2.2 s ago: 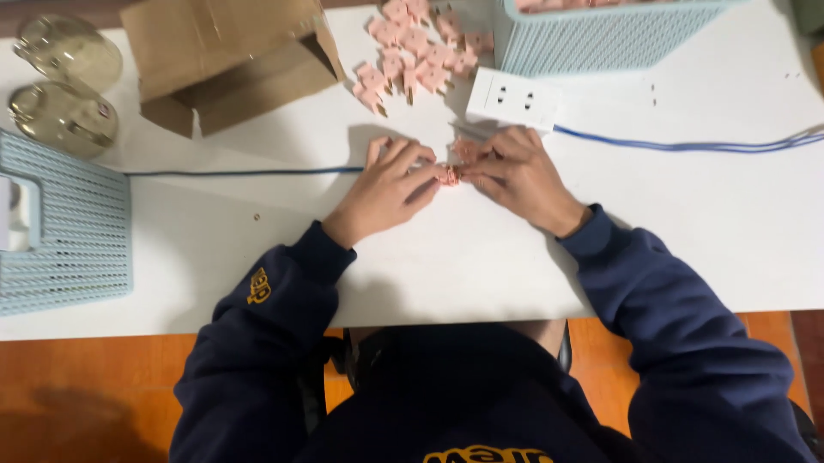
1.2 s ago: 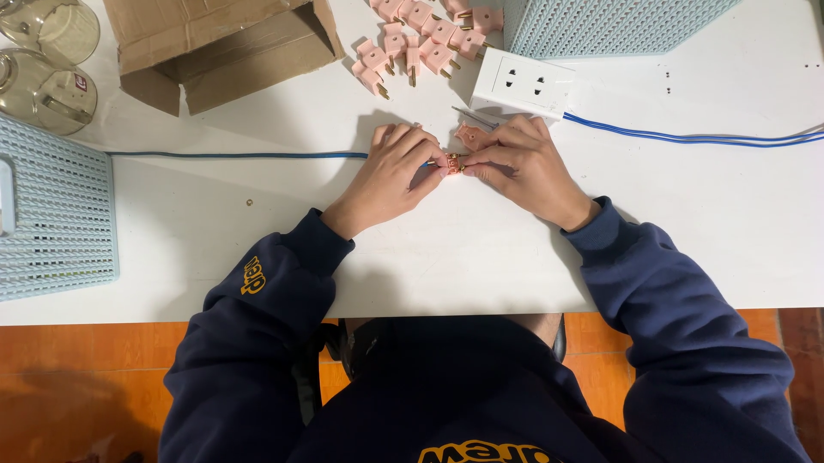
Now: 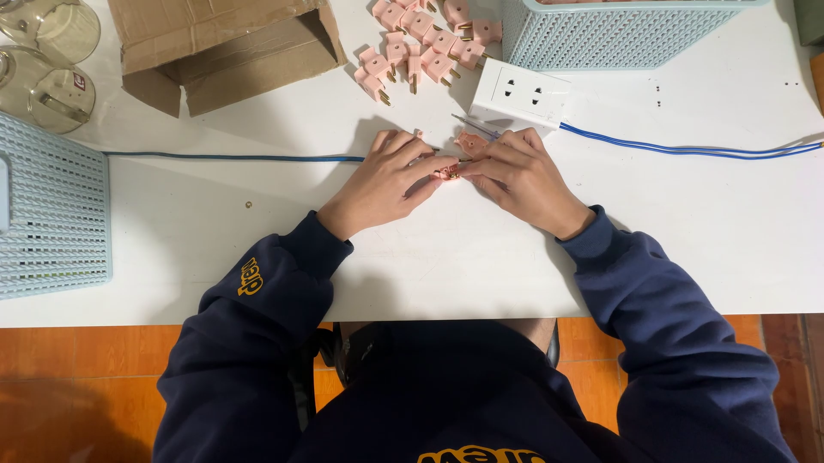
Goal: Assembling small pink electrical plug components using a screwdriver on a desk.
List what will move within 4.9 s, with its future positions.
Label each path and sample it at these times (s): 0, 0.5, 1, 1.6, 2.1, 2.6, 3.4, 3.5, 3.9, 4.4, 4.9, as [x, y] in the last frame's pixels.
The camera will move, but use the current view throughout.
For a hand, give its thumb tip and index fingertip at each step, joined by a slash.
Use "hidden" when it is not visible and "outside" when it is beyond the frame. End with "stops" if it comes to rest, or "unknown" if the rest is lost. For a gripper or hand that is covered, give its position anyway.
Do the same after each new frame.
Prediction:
clear-handled screwdriver: [479, 126] [479, 126] [479, 126] [479, 126] [505, 138] [535, 100] [486, 149] [486, 151] [486, 150] [479, 155] [478, 154]
left hand: [441, 181]/[452, 164] [439, 181]/[451, 166] [441, 180]/[451, 161] [438, 178]/[452, 178] [437, 182]/[453, 178] [438, 183]/[454, 173] [437, 179]/[445, 179] stops
right hand: [464, 175]/[464, 174] [465, 165]/[466, 157] [463, 165]/[465, 162] [479, 160]/[480, 154] [514, 152]/[527, 143] [524, 100]/[532, 87] [497, 151]/[491, 109] [498, 150]/[490, 107] [497, 152]/[488, 108] [485, 158]/[481, 122] [483, 160]/[481, 126]

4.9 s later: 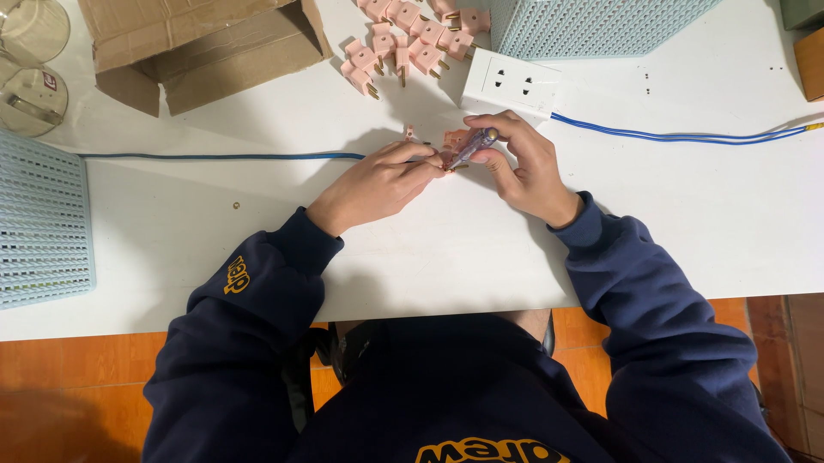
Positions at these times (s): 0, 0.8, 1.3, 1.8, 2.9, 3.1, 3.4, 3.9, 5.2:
clear-handled screwdriver: [471, 148] [458, 159] [457, 158] [462, 157] [465, 156] [460, 161] [462, 155] [466, 158] [485, 127]
left hand: [431, 175]/[437, 175] [433, 176]/[437, 173] [435, 178]/[443, 174] [432, 176]/[436, 176] [435, 178]/[438, 176] [434, 179]/[440, 172] [434, 178]/[436, 174] [435, 182]/[431, 166] [398, 127]/[389, 102]
right hand: [476, 153]/[473, 119] [464, 160]/[451, 133] [465, 157]/[455, 133] [462, 159]/[447, 134] [462, 157]/[453, 130] [459, 159]/[450, 136] [451, 164]/[455, 134] [463, 160]/[458, 136] [497, 139]/[499, 132]

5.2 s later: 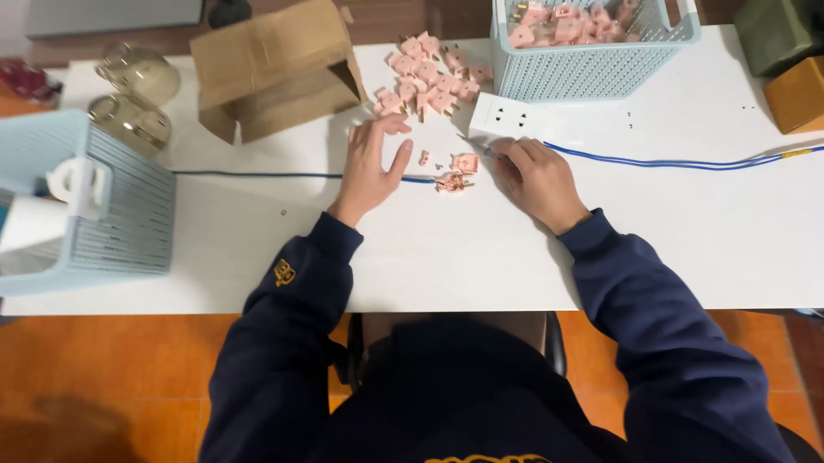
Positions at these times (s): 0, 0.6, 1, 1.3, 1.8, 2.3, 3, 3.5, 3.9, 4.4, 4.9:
left hand: [415, 149]/[407, 129] [424, 168]/[425, 150] [432, 171]/[432, 157] [449, 185]/[444, 166] [453, 187]/[447, 169] [457, 186]/[449, 168] [457, 190]/[452, 173] [456, 190]/[451, 173] stops

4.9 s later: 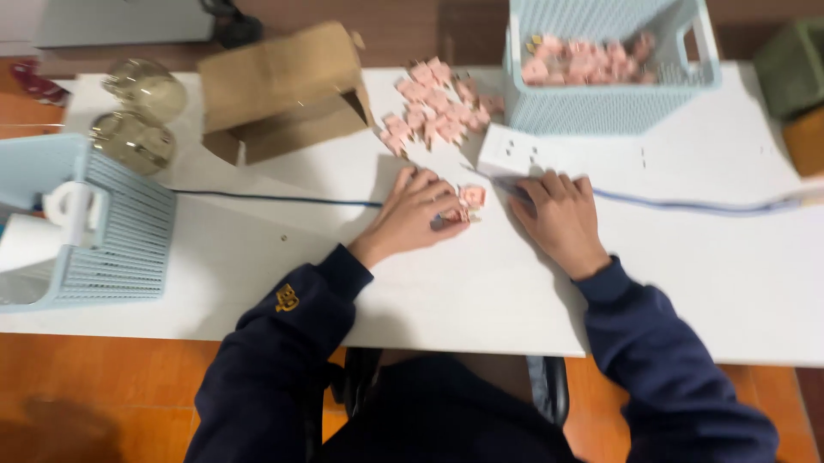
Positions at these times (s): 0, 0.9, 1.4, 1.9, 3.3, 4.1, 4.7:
clear-handled screwdriver: [502, 184] [531, 172] [534, 177] [526, 182] [527, 186] [527, 182] [497, 180]
right hand: [512, 200]/[523, 188] [528, 177]/[537, 165] [540, 181]/[549, 147] [532, 185]/[540, 152] [529, 185]/[544, 161] [526, 181]/[542, 156] [503, 177]/[512, 144]

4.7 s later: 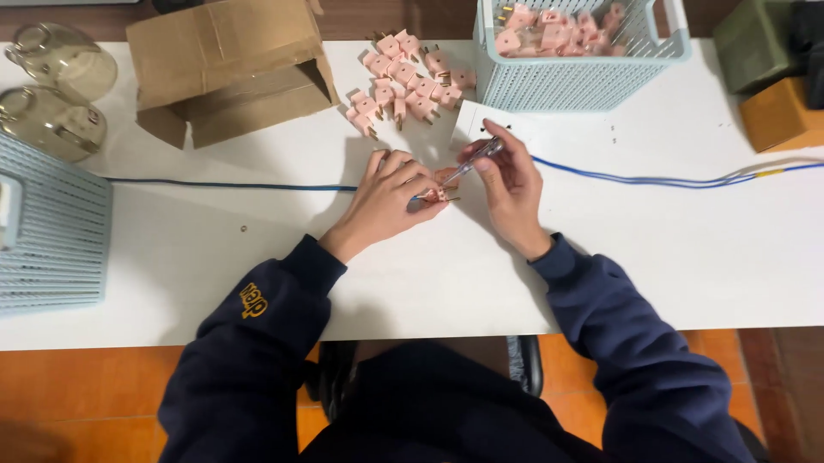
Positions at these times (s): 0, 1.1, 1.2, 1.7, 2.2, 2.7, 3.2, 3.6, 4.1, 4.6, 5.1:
clear-handled screwdriver: [472, 161] [458, 169] [461, 165] [463, 161] [453, 149] [450, 165] [458, 185] [466, 184] [467, 182] [484, 170] [472, 163]
right hand: [478, 158]/[487, 122] [476, 170]/[477, 135] [475, 171]/[476, 136] [477, 173]/[475, 137] [459, 180]/[456, 152] [452, 188]/[452, 165] [455, 185]/[453, 160] [456, 187]/[451, 163] [458, 182]/[459, 157] [484, 169]/[497, 155] [472, 181]/[476, 176]

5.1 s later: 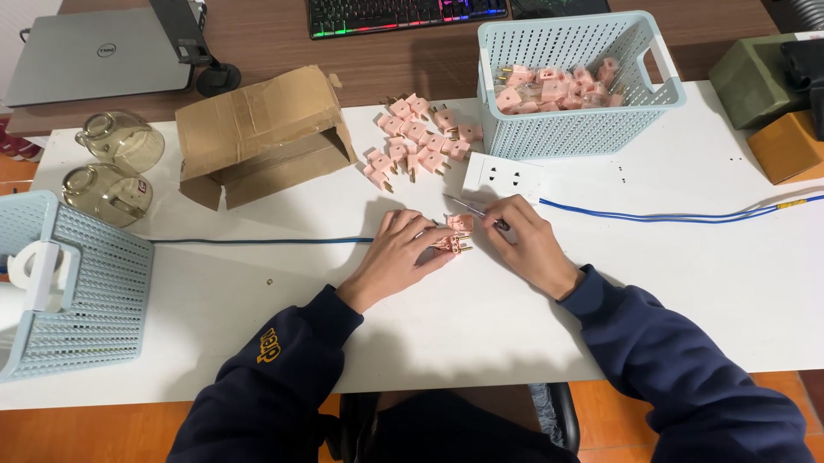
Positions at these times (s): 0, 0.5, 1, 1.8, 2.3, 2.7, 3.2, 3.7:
clear-handled screwdriver: [482, 213] [457, 206] stops
left hand: [454, 256]/[454, 234] [452, 258]/[452, 234] [452, 258]/[450, 234] [433, 236]/[440, 222] [437, 240]/[441, 218] [448, 245]/[441, 231] [447, 263]/[438, 234] [441, 260]/[436, 233]
right hand: [485, 227]/[488, 222] [480, 224]/[480, 218] [479, 224]/[477, 214] [464, 241]/[467, 229] [471, 233]/[467, 220] [460, 247]/[447, 230] [461, 244]/[460, 215] [460, 246]/[458, 220]

